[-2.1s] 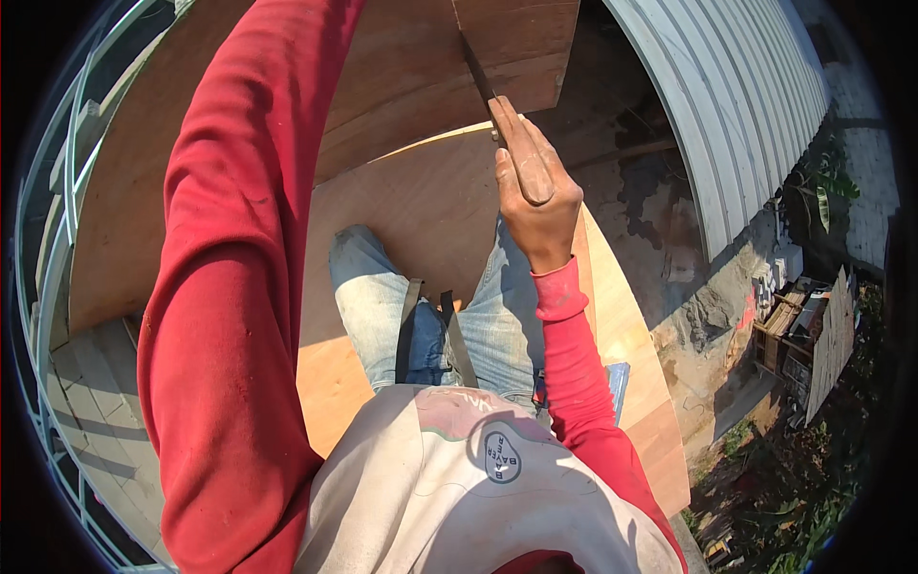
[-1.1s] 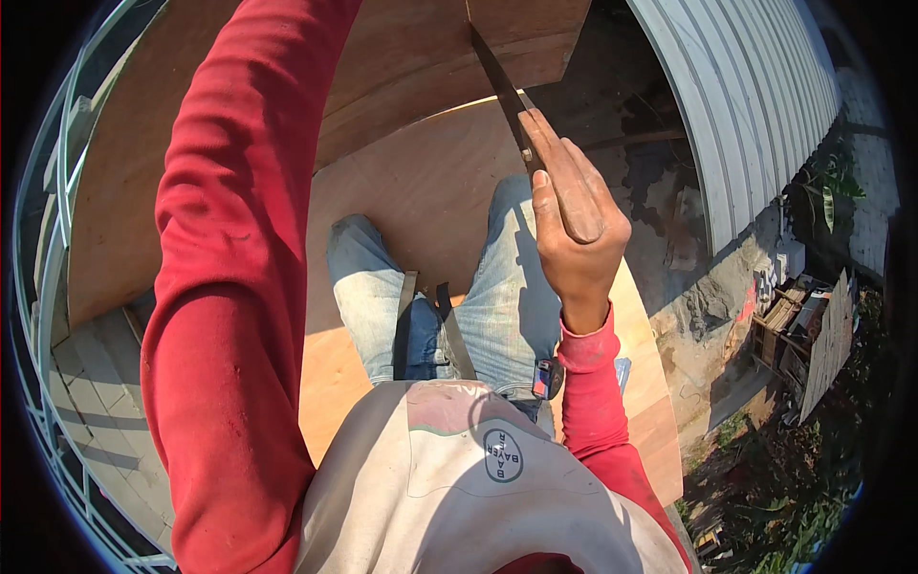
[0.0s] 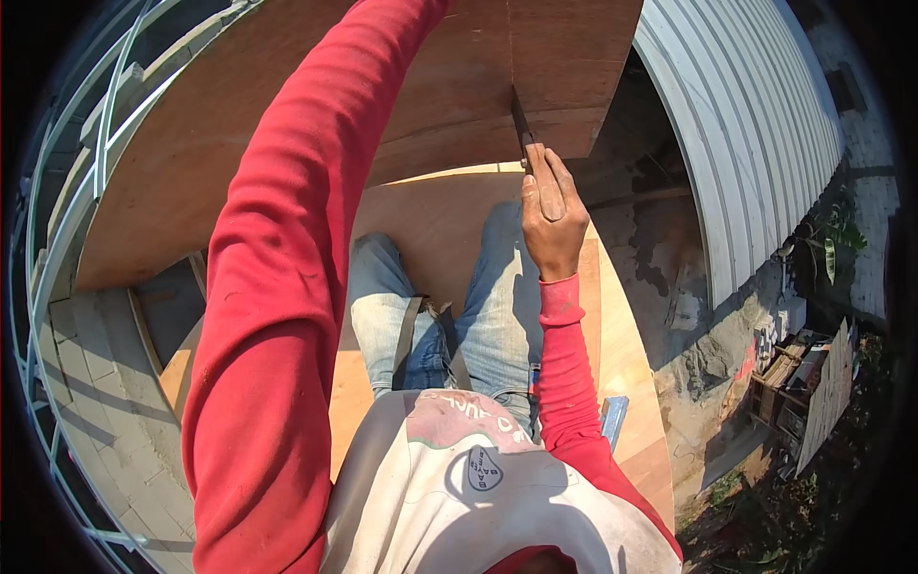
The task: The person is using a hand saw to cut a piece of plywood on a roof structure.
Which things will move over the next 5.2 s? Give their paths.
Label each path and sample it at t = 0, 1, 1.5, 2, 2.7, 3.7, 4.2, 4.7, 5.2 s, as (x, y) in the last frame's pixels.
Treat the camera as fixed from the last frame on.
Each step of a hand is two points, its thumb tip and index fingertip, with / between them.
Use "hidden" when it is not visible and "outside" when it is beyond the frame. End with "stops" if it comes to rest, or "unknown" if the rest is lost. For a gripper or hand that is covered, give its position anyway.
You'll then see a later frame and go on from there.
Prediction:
hand saw with wooden handle: (534, 149) (569, 126) (547, 141) (520, 105) (537, 155) (535, 168) (531, 160) (709, 117) (696, 170)
large reddish plywood sheet: hidden hidden hidden hidden hidden (243, 161) (239, 180) (155, 236) (169, 271)
right hand: (533, 178)/(536, 147) (591, 151)/(596, 134) (563, 190)/(579, 159) (524, 127)/(534, 112) (534, 182)/(547, 171) (541, 198)/(548, 179) (545, 179)/(555, 177) (732, 149)/(729, 150) (731, 180)/(726, 178)

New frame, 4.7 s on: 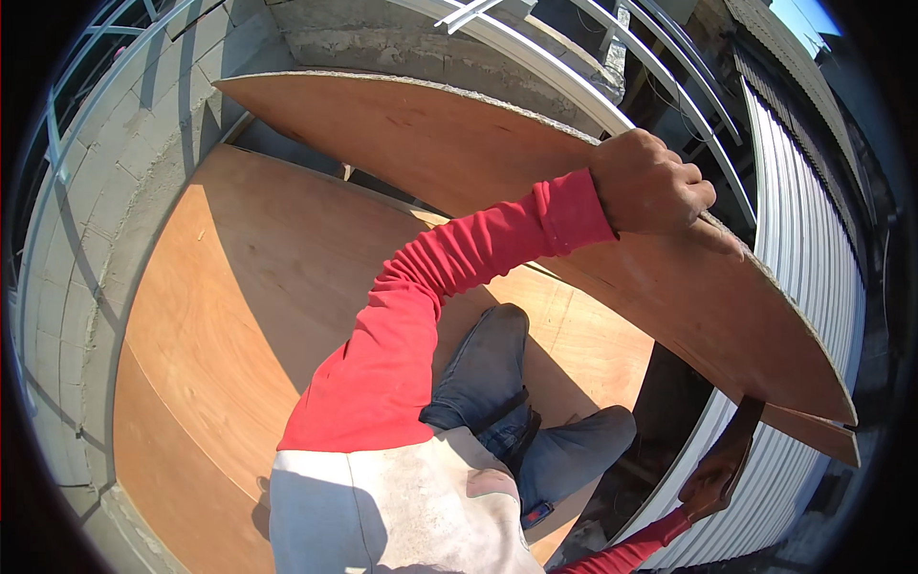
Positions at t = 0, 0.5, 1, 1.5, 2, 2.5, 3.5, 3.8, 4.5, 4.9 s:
hand saw with wooden handle: (732, 448) (701, 467) (683, 433) (668, 430) (657, 392) (658, 390) (677, 388) (671, 410) (665, 418) (668, 438)
large reddish plywood sheet: (538, 179) (504, 201) (608, 309) (575, 292) (518, 268) (521, 266) (563, 319) stops
left hand: (717, 245)/(674, 205) (741, 284)/(701, 220) (660, 207)/(630, 175) (628, 186)/(611, 158) (411, 313)/(397, 300) (431, 295)/(428, 305) (621, 377)/(630, 361) (637, 382)/(648, 371) unknown
right hand: (727, 471)/(724, 471) (713, 485)/(711, 482) (696, 436)/(695, 433) (664, 441)/(673, 435) (649, 401)/(656, 397) (660, 413)/(665, 416) (676, 389)/(675, 389) (669, 426)/(677, 420) (665, 436)/(669, 430) (666, 451)/(674, 442)

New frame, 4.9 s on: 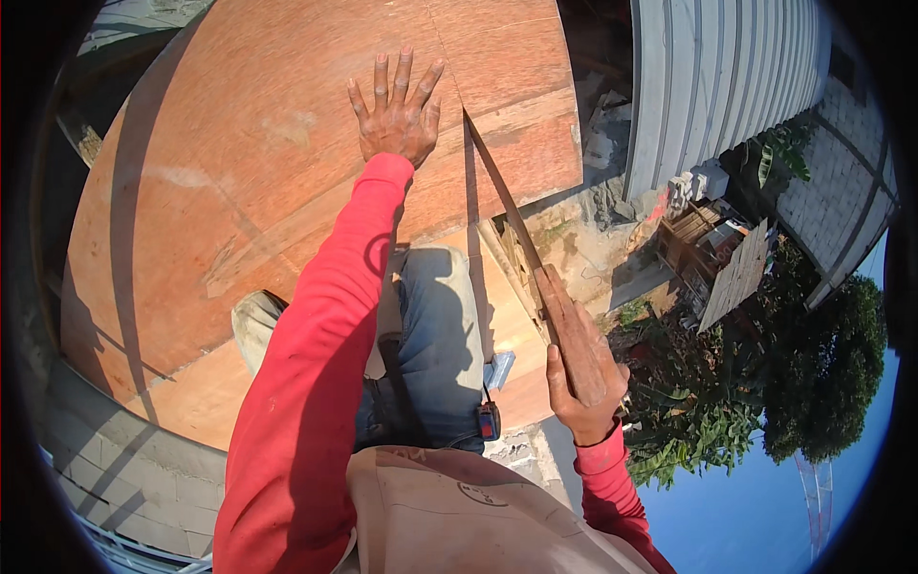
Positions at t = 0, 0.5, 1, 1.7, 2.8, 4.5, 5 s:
hand saw with wooden handle: (542, 276) (536, 255) (516, 220) (499, 170) (505, 201) (500, 215) (513, 234)
right hand: (544, 322)/(560, 283) (544, 301)/(558, 260) (530, 276)/(547, 237) (504, 213)/(520, 186) (498, 229)/(515, 198) (502, 263)/(521, 234) (520, 282)/(535, 257)

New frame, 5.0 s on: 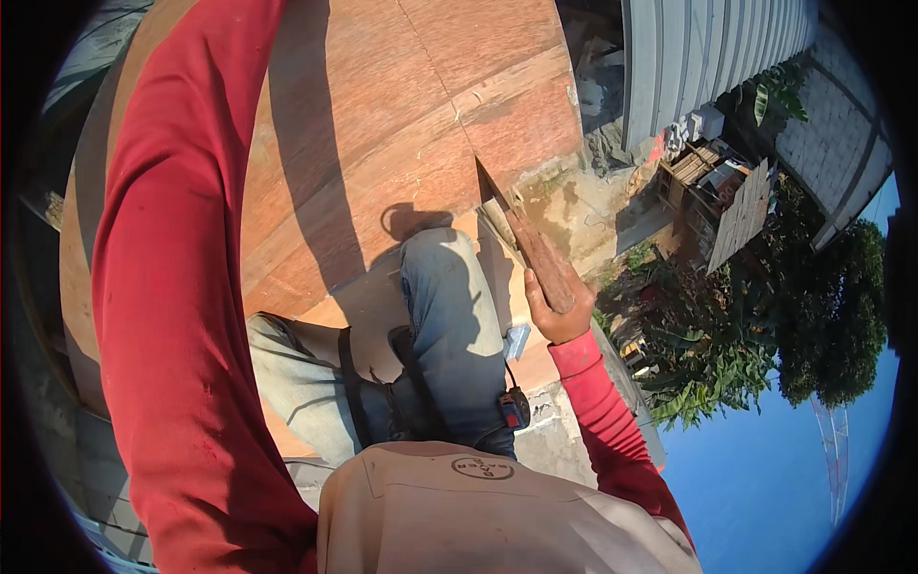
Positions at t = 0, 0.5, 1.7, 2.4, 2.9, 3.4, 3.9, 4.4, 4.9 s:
hand saw with wooden handle: (515, 222) (511, 212) (526, 230) (553, 319) (517, 351) hidden hidden hidden hidden
large reddish plywood sheet: (273, 165) (273, 165) (273, 165) (273, 165) (273, 165) (167, 326) (142, 312) (155, 339) (149, 372)
narrow plywood offcut: hidden hidden (221, 268) (310, 411) (322, 430) stops
left hand: outside outside (178, 378)/(181, 351) (349, 360)/(346, 361) (219, 323)/(227, 328) (218, 314)/(195, 329) (203, 322)/(209, 322) (188, 345)/(193, 334) (166, 365)/(169, 350)
right hand: (529, 276)/(543, 246) (525, 259)/(536, 230) (532, 262)/(549, 247) (510, 266)/(517, 250) (495, 293)/(495, 287) (485, 268)/(487, 266) (396, 182)/(383, 166) (399, 165)/(370, 163) (249, 248)/(218, 261)

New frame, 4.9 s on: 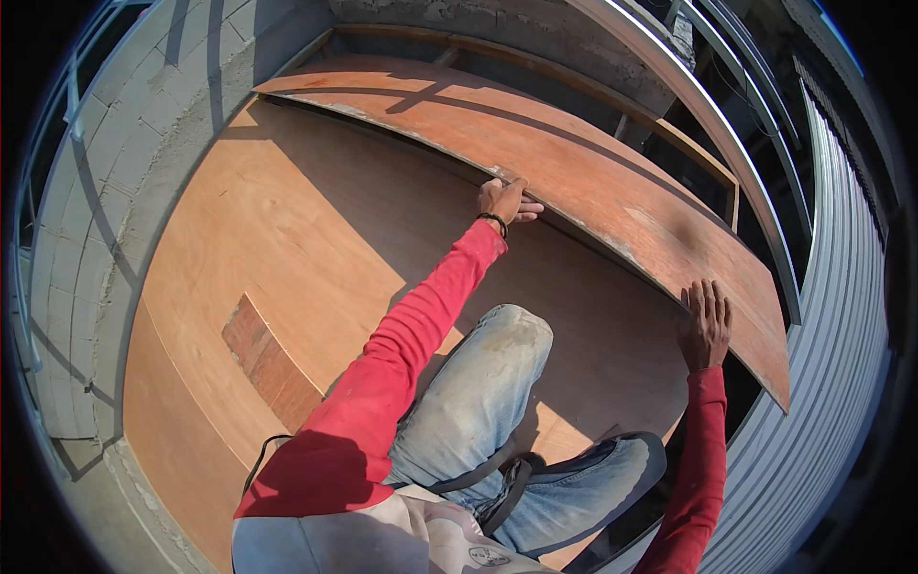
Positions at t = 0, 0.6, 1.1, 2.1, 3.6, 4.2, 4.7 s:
large reddish plywood sheet: (567, 165) (564, 173) (512, 162) (518, 140) (543, 190) (538, 139) (554, 150)
left hand: (523, 179)/(514, 188) (439, 250)/(422, 224) (449, 277)/(427, 247) (446, 306)/(423, 276) (398, 167)/(402, 183) (368, 136)/(368, 150) (405, 146)/(375, 165)
right hand: (685, 306)/(697, 284) (648, 307)/(667, 272) (650, 340)/(663, 297) (677, 197)/(685, 191) unknown

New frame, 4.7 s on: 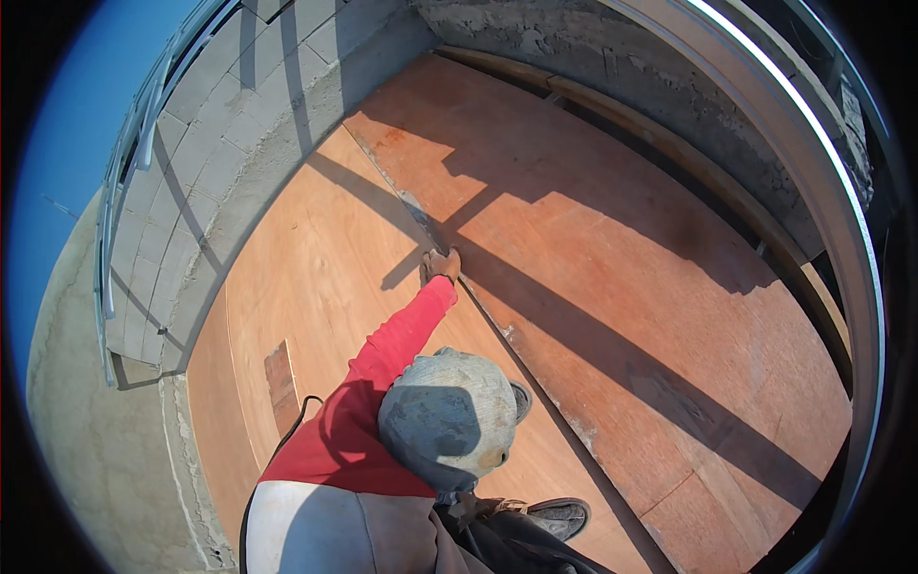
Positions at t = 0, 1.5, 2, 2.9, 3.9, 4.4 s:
large reddish plywood sheet: (617, 287) (641, 352) (662, 359) (672, 322) (652, 364) (674, 362)
left hand: (458, 245)/(431, 253) (448, 275)/(434, 260) (447, 266)/(435, 252) (488, 210)/(473, 198) (730, 233)/(726, 203) (650, 314)/(672, 292)
right hand: (743, 565)/(747, 570) (739, 558)/(726, 573) (779, 516)/(771, 523) (811, 464)/(809, 478) (828, 420)/(839, 434) (821, 448)/(835, 463)

